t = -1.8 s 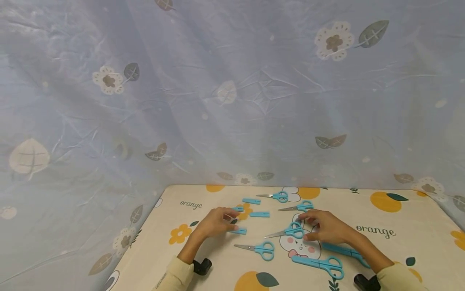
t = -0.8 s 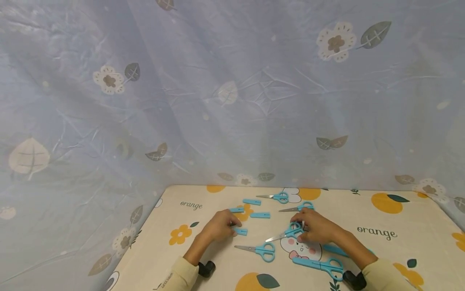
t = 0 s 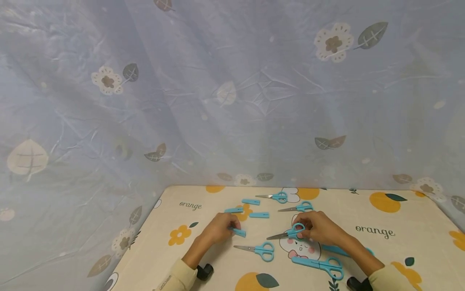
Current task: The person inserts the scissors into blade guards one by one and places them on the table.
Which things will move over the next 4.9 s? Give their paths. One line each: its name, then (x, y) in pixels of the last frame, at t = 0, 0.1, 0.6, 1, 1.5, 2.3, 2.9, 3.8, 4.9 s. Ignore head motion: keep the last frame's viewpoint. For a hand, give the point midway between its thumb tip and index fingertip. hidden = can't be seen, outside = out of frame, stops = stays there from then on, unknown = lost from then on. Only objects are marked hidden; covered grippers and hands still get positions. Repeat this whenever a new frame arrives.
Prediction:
small blue-handled scissors: (290, 233) (290, 233) (292, 233) (294, 234) (303, 236) (310, 247) (309, 248) (306, 248) (305, 249)
blue blade guard: (238, 232) (239, 232) (240, 232) (242, 231) (244, 232) (253, 235) (259, 238) (266, 244) (269, 247)
left hand: (234, 231) (234, 231) (235, 231) (237, 231) (239, 230) (247, 234) (254, 237) (261, 243) (263, 245)
right hand: (294, 232) (294, 232) (295, 230) (297, 231) (306, 231) (313, 240) (311, 242) (309, 241) (307, 243)

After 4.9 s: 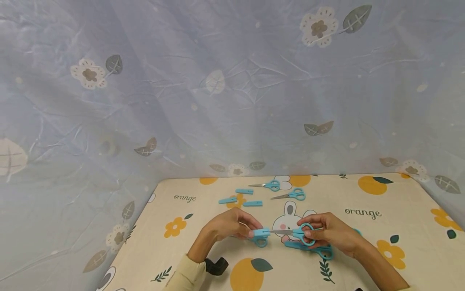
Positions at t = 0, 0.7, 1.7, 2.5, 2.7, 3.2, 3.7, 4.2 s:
blue blade guard: (262, 233) (269, 236) (273, 235) (276, 237) (278, 238) (280, 237) (280, 233) (281, 228)
left hand: (256, 232) (264, 235) (268, 234) (272, 236) (273, 236) (274, 235) (275, 232) (276, 226)

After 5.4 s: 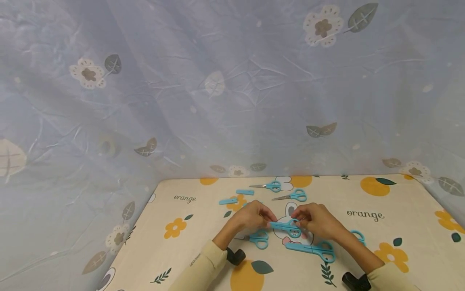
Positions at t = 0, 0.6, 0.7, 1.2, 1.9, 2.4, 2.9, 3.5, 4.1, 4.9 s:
left hand: (271, 224) (269, 224) (269, 223) (265, 222) (258, 211) (255, 204) (255, 203) (255, 206) stops
right hand: (293, 222) (292, 221) (292, 220) (299, 220) (307, 208) (305, 199) (301, 194) (296, 195) (296, 199) (299, 198)

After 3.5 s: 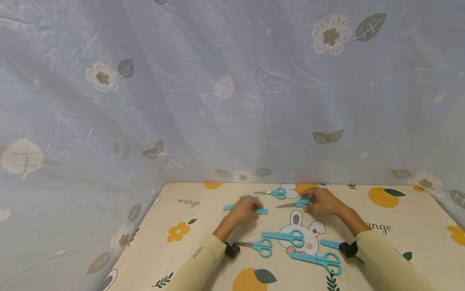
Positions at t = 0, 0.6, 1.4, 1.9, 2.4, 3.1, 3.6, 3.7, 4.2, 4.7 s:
small blue-handled scissors: (297, 204) (299, 205) (302, 207) (309, 211) (315, 224) (318, 236) (319, 240) (319, 240) (317, 242) (314, 244)
blue blade guard: (260, 211) (263, 213) (262, 214) (262, 215) (266, 217) (267, 225) (267, 231) (267, 232) (269, 237) (271, 239)
left hand: (259, 212) (258, 214) (257, 215) (256, 215) (260, 217) (260, 225) (260, 231) (260, 231) (263, 236) (265, 238)
right hand: (301, 202) (301, 206) (304, 206) (311, 209) (318, 219) (318, 229) (320, 235) (320, 235) (317, 237) (314, 238)

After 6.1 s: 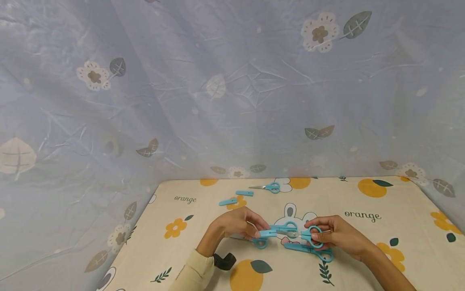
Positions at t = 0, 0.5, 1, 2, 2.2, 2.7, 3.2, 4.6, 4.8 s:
small blue-handled scissors: (305, 235) (304, 238) (302, 237) (298, 237) (297, 236) (297, 238) (296, 238) stops
blue blade guard: (267, 234) (272, 237) (277, 237) (278, 235) (278, 235) (279, 237) (280, 237) (283, 234) (283, 234)
left hand: (263, 233) (267, 236) (272, 236) (274, 233) (273, 234) (274, 235) (274, 235) (278, 233) (278, 233)
right hand: (305, 229) (305, 233) (302, 231) (299, 231) (297, 231) (297, 233) (296, 233) stops

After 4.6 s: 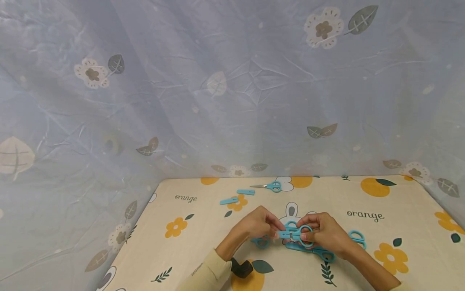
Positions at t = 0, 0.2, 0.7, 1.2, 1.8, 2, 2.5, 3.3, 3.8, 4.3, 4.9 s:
small blue-handled scissors: (296, 236) (296, 235) (296, 234) (296, 235) (295, 233) (295, 233) (297, 228) (304, 217) stops
blue blade guard: (284, 234) (285, 234) (285, 233) (286, 233) (287, 233) (288, 233) (289, 228) (293, 216) stops
left hand: (279, 233) (280, 233) (281, 232) (284, 232) (285, 233) (285, 232) (287, 227) (289, 215) stops
right hand: (296, 231) (296, 230) (296, 230) (296, 230) (296, 229) (295, 229) (297, 223) (305, 211) (310, 209) (314, 210) (316, 211)

